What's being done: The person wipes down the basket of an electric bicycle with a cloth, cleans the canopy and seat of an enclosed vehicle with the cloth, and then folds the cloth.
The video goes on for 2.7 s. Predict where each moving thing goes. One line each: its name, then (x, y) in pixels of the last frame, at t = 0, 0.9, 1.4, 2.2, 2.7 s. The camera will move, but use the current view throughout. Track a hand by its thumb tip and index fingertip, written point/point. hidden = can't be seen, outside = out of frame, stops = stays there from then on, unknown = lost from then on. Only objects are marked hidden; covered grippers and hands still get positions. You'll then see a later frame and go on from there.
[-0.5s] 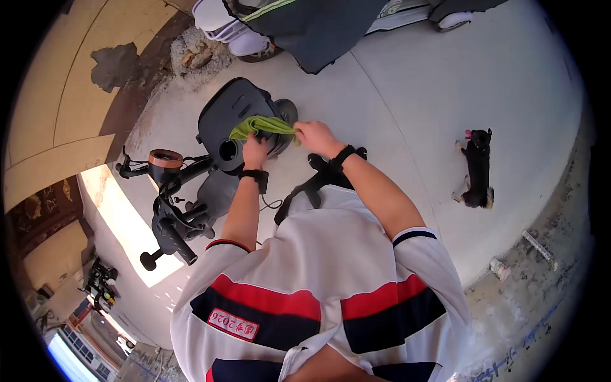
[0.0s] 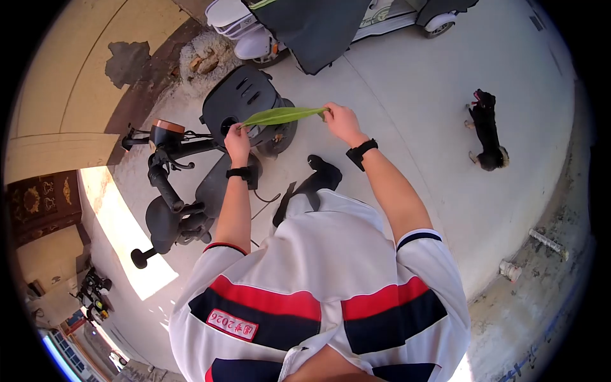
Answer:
green cloth: (281, 116) (188, 223) (171, 219) (171, 194) (165, 218)
left hand: (242, 126)/(241, 123) (159, 232)/(158, 229) (151, 225)/(147, 219) (166, 192)/(168, 184) (149, 214)/(147, 209)
right hand: (326, 111)/(324, 108) (199, 201)/(194, 196) (189, 204)/(185, 199) (178, 202)/(171, 200) (181, 218)/(173, 217)

